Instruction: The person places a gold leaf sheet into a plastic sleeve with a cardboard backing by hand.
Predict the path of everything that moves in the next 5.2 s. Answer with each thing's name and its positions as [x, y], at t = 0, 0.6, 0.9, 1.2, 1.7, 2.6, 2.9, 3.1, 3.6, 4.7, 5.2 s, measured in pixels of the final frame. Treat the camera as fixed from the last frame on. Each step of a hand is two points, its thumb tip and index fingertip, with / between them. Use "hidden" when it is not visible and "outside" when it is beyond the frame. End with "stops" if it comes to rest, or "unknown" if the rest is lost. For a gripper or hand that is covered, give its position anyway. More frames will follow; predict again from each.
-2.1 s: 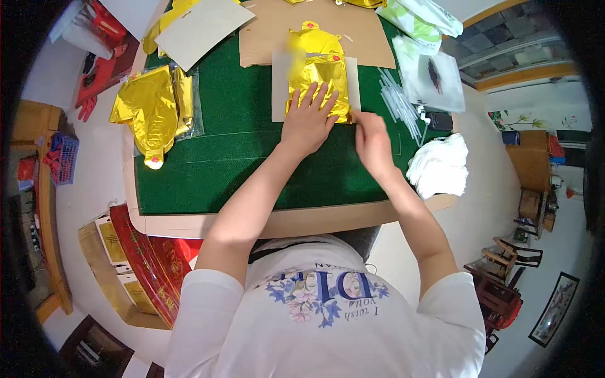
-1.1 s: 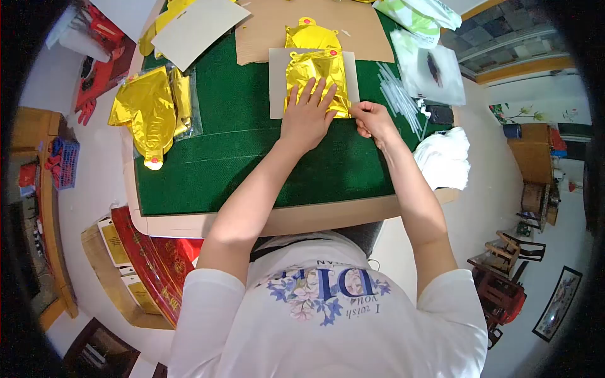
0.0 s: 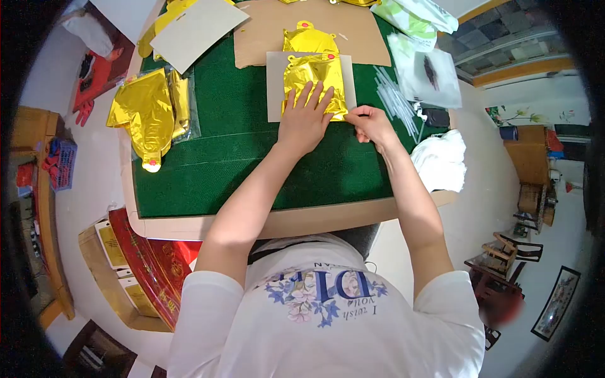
cardboard backing card: [311, 86] [311, 86] [311, 86] [311, 84] [311, 84] [353, 174] [355, 189] stops
right hand: [344, 115]/[349, 120] [348, 109]/[356, 114] [348, 95]/[357, 98] [349, 91]/[360, 90] [348, 83]/[355, 86] [394, 154]/[399, 153] [390, 179]/[395, 179] [403, 167]/[411, 157] unknown

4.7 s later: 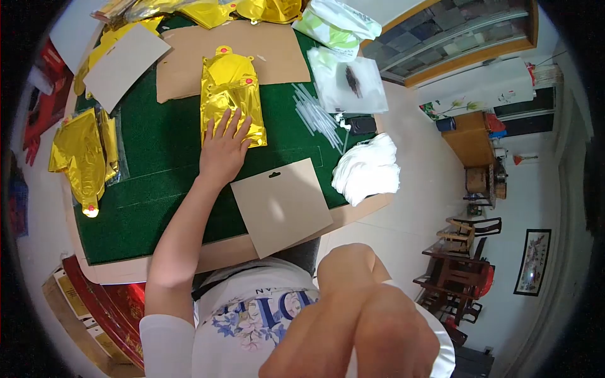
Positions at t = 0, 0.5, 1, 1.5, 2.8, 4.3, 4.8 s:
gold foil sheet: hidden [231, 99] [230, 99] [230, 98] [231, 105] [233, 121] [237, 142]
cardboard backing card: [281, 207] [281, 207] [281, 207] [281, 207] [281, 207] [294, 211] [226, 91]
right hand: [454, 368]/outside [285, 232]/[257, 230] [266, 164]/[258, 144] [267, 163]/[259, 144] [269, 172]/[260, 153] [332, 195]/[331, 190] [262, 89]/[262, 87]

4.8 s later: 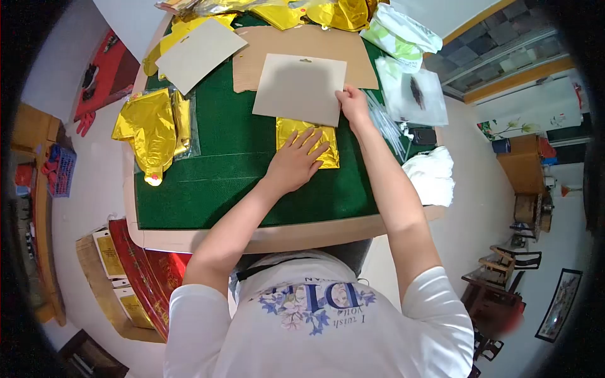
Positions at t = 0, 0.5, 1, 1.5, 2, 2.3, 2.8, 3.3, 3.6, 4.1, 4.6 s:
left hand: [321, 163]/[328, 144] [321, 163]/[326, 144] [320, 163]/[327, 143] [322, 164]/[328, 141] [279, 126]/[283, 110] [279, 125]/[284, 110] [279, 126]/[283, 110] [280, 125]/[284, 110] [280, 125]/[283, 110] [279, 123]/[282, 110] [271, 121]/[279, 106]
right hand: [334, 92]/[333, 90] [331, 117]/[323, 104] [334, 116]/[322, 104] [334, 116]/[322, 104] [332, 117]/[322, 104] [337, 115]/[325, 103] [353, 127]/[350, 112] [348, 154]/[345, 141] [341, 156]/[340, 126] [335, 129]/[323, 115] [333, 125]/[323, 114]

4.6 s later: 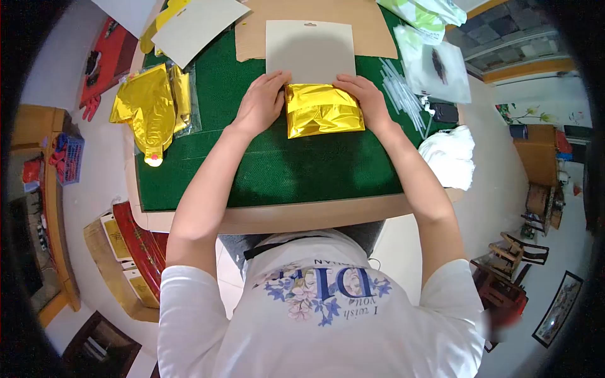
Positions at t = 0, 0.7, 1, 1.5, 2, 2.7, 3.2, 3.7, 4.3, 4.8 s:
gold foil sheet: [323, 110] [326, 107] [325, 104] [323, 109] [322, 102] [314, 57] stops
left hand: [279, 90]/[288, 74] [287, 104]/[287, 76] [288, 107]/[287, 75] [283, 95]/[288, 80] [283, 85]/[287, 76] [285, 74]/[280, 75] [286, 69]/[279, 71] [281, 56]/[274, 61] [292, 64]/[283, 69] [303, 88]/[303, 72]
right hand: [348, 95]/[337, 83] [348, 91]/[338, 82] [345, 96]/[337, 83] [344, 96]/[343, 84] [350, 86]/[347, 80] [341, 69]/[351, 56] [343, 71]/[348, 60] [317, 74]/[315, 55] stops

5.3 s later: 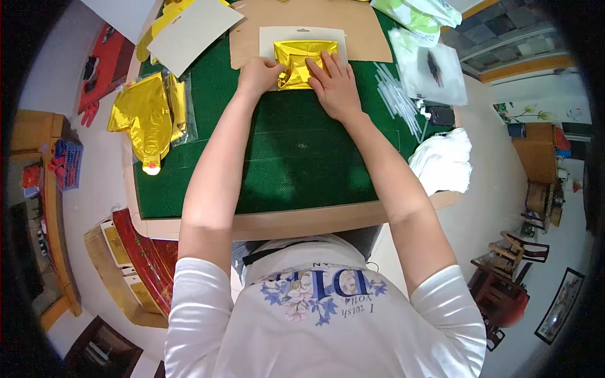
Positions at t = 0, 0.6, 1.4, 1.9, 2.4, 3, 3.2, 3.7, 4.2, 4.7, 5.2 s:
gold foil sheet: [305, 64] [304, 65] [305, 65] [305, 64] [306, 64] [307, 68] [310, 78] [317, 129] stops
cardboard backing card: [303, 59] [303, 59] [303, 59] [303, 59] [303, 59] [305, 61] [308, 69] [313, 118] stops
left hand: [279, 67]/[275, 69] [276, 77]/[273, 79] [276, 67]/[271, 73] [298, 71]/[288, 51] [284, 62]/[277, 46] [267, 79]/[265, 80] [269, 87]/[265, 85] [281, 137]/[282, 119] [315, 142]/[316, 115] [316, 142]/[316, 115] unknown
right hand: [311, 80]/[309, 60] [310, 81]/[308, 60] [309, 81]/[309, 61] [309, 82]/[308, 61] [309, 81]/[309, 61] [310, 82]/[309, 62] [313, 95]/[313, 74] [320, 150]/[318, 125] [345, 100]/[346, 96] stops

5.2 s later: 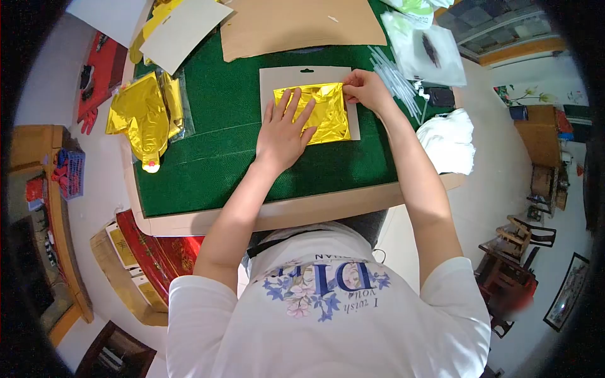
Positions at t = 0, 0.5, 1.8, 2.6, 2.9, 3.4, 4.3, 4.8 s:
cardboard backing card: [308, 105] [308, 105] [308, 105] [308, 105] [308, 105] [308, 105] [308, 105] [300, 94]
right hand: [340, 87]/[341, 86] [341, 88]/[341, 89] [340, 90]/[344, 99] [340, 90]/[344, 101] [339, 94]/[345, 98] [326, 108]/[331, 84] [325, 108]/[323, 86] [325, 109]/[322, 85]

